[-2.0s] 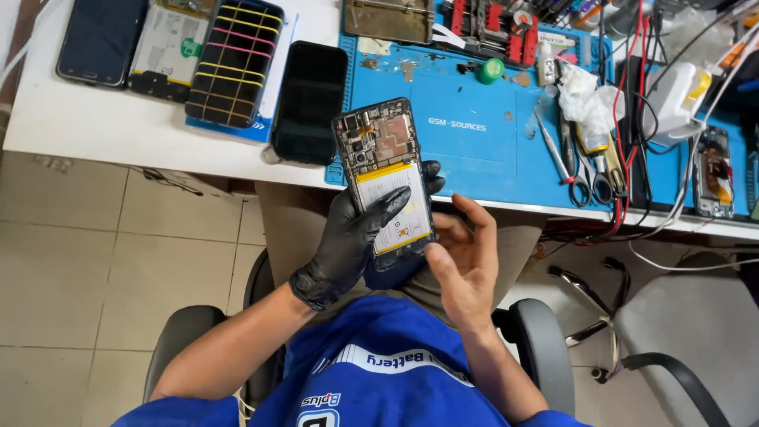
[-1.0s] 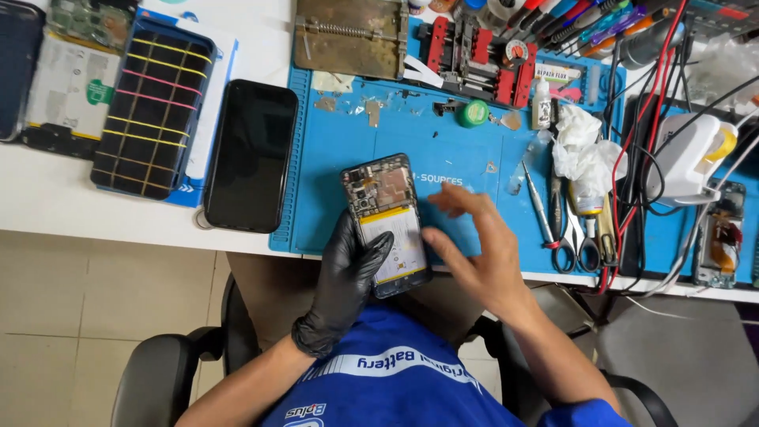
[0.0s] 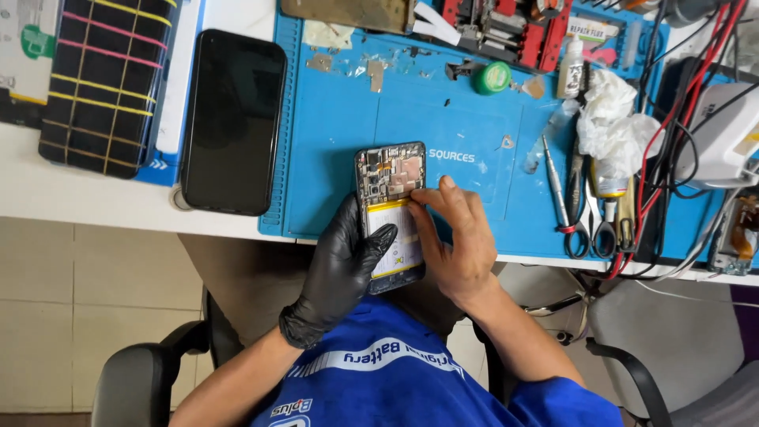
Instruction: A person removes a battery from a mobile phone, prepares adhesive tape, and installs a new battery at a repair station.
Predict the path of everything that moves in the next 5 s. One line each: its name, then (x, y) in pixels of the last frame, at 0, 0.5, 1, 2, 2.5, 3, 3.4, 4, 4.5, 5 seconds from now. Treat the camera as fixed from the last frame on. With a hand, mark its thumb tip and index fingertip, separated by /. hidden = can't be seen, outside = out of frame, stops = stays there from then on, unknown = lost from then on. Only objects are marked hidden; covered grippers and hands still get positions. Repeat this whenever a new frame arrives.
opened phone with exposed circuit board: (393, 217) (394, 222) (395, 220) (391, 202) stops
white phone battery with yellow edges: (394, 238) (394, 242) (395, 241) (389, 219) stops
left hand: (392, 230)/(379, 182) (396, 234)/(382, 184) (400, 233)/(381, 182) (386, 233)/(364, 160) (348, 203)/(343, 159) (338, 203)/(337, 165) (361, 216)/(360, 173) (363, 227)/(365, 182) (382, 268)/(368, 184) (377, 269)/(370, 188)
right hand: (413, 199)/(444, 175) (419, 206)/(450, 165) (415, 206)/(445, 177) (408, 196)/(450, 152) (407, 193)/(428, 143) (426, 188)/(445, 138) (411, 190)/(429, 141) (448, 183)/(462, 145) (399, 252)/(409, 220) (475, 223)/(479, 211)

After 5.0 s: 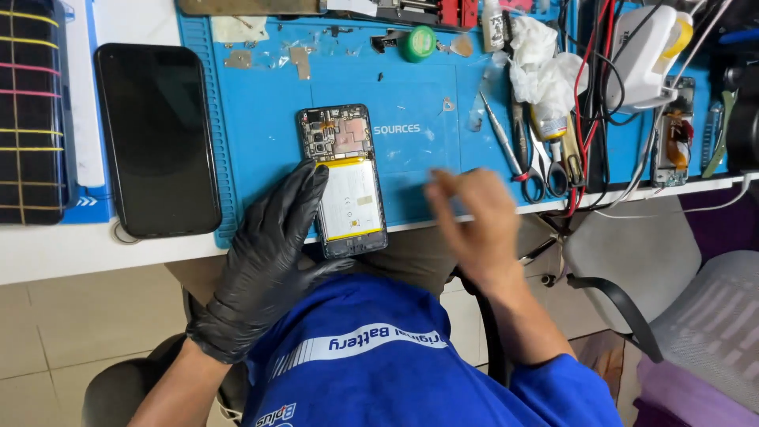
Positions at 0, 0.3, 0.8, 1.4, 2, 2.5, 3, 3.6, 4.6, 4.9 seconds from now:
small metal SIM ejector pin: (448, 104) (448, 104) hidden hidden hidden (342, 242) hidden hidden (333, 246) (338, 245)
left hand: (348, 255)/(320, 176) (349, 253)/(327, 176) (344, 250)/(323, 175) (347, 249)/(327, 176) (342, 249)/(332, 183) (343, 245)/(329, 176) (340, 242)/(326, 173) (327, 246)/(322, 175) (304, 232)/(317, 178) (334, 247)/(312, 172)
right hand: (431, 188)/(432, 175) (498, 143)/(502, 121) (462, 114)/(437, 78) (421, 172)/(426, 164) (349, 240)/(344, 225) (353, 257)/(351, 259) (364, 223)/(382, 238) (342, 244)/(340, 239) (330, 256)/(327, 254) (333, 260)/(335, 261)

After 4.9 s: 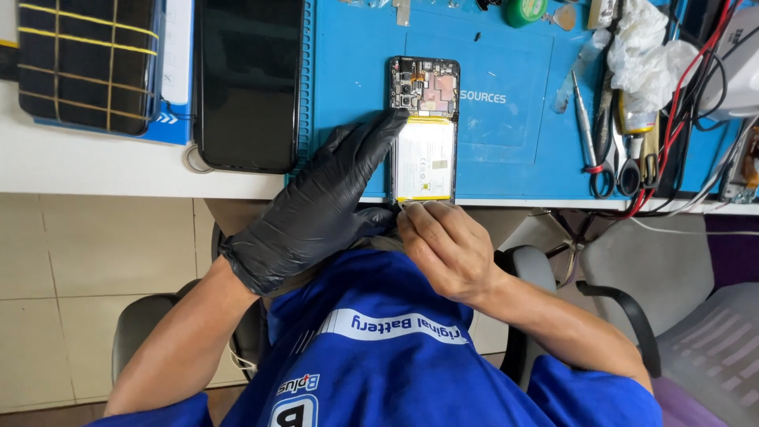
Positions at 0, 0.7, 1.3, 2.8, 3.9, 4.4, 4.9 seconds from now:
white phone battery with yellow edges: (425, 158) (425, 158) (425, 158) (425, 158) (423, 163) (422, 164) (443, 159)
small metal SIM ejector pin: (402, 206) (435, 183) (466, 119) hidden hidden hidden hidden
left hand: (395, 208)/(399, 122) (400, 207)/(393, 118) (409, 194)/(392, 98) (412, 202)/(348, 145) (431, 186)/(377, 147) (435, 186)/(368, 145) (435, 184)/(380, 142)
right hand: (403, 220)/(404, 221) (433, 195)/(437, 193) (461, 133)/(465, 130) (401, 139)/(401, 143) (410, 120)/(407, 136) (417, 129)/(406, 147) (415, 125)/(422, 138)

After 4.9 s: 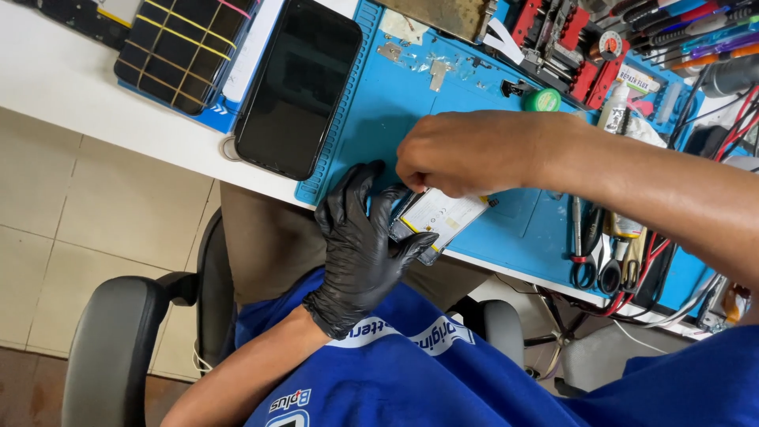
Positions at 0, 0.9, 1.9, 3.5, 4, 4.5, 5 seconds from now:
opened phone with exposed circuit board: (436, 196) (436, 196) (458, 191) (465, 183) stops
white phone battery with yellow edges: (446, 211) (421, 178) (366, 157) (364, 149) stops
roll of white double-sided tape: hidden hidden hidden hidden (591, 280) (561, 252) (484, 273)
left hand: (434, 231)/(395, 181) (410, 188)/(389, 141) (361, 185)/(342, 147) (443, 251)/(452, 227) (542, 340)/(592, 329) (509, 324)/(565, 318) (498, 341)/(467, 234)
right hand: (429, 175)/(432, 188) (546, 228)/(547, 220) (483, 197)/(482, 162) outside (525, 298)/(544, 296) (502, 286)/(519, 277) (473, 309)/(484, 286)

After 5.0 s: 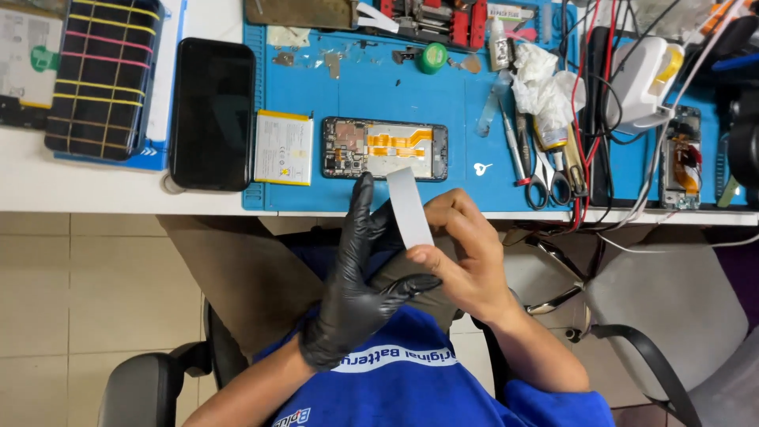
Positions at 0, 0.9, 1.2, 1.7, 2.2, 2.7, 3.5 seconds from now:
roll of white double-sided tape: (409, 211) (389, 221) (380, 232) (365, 357) (348, 370) (342, 376) (343, 367)
black-handled scissors: (546, 176) (546, 176) (546, 176) (546, 176) (549, 180) (617, 216) (419, 356)
strip of white tape: hidden hidden hidden (385, 340) (355, 326) (338, 331) (343, 326)
left hand: (444, 268)/(380, 181) (412, 264)/(388, 227) (405, 263)/(384, 206) (393, 318)/(391, 301) (344, 318)/(345, 314) (332, 325)/(328, 319) (330, 309)/(336, 292)
right hand: (411, 246)/(418, 225) (414, 259)/(457, 197) (420, 242)/(426, 207) (412, 315)/(403, 295) (551, 194)/(572, 175) (622, 247)/(616, 205) (441, 390)/(417, 349)

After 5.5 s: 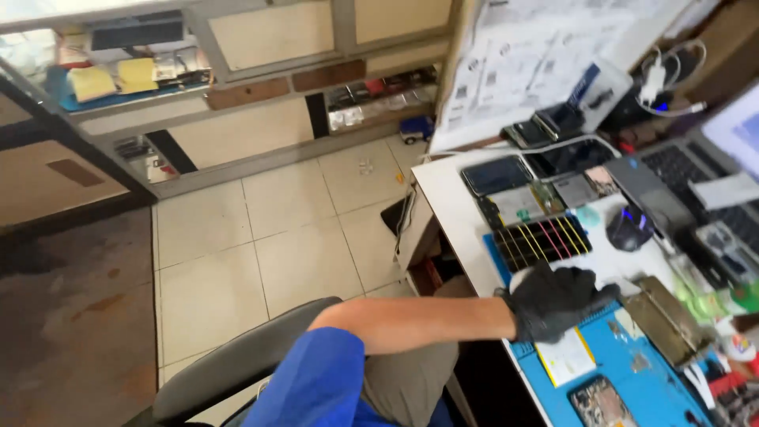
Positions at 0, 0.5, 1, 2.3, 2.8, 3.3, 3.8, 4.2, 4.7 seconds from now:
strip of white tape: (626, 288) (644, 305) (602, 407) outside outside outside outside outside outside
left hand: (581, 312)/(621, 283) (627, 313)/(633, 287) (586, 412)/(587, 402) outside outside outside outside outside outside

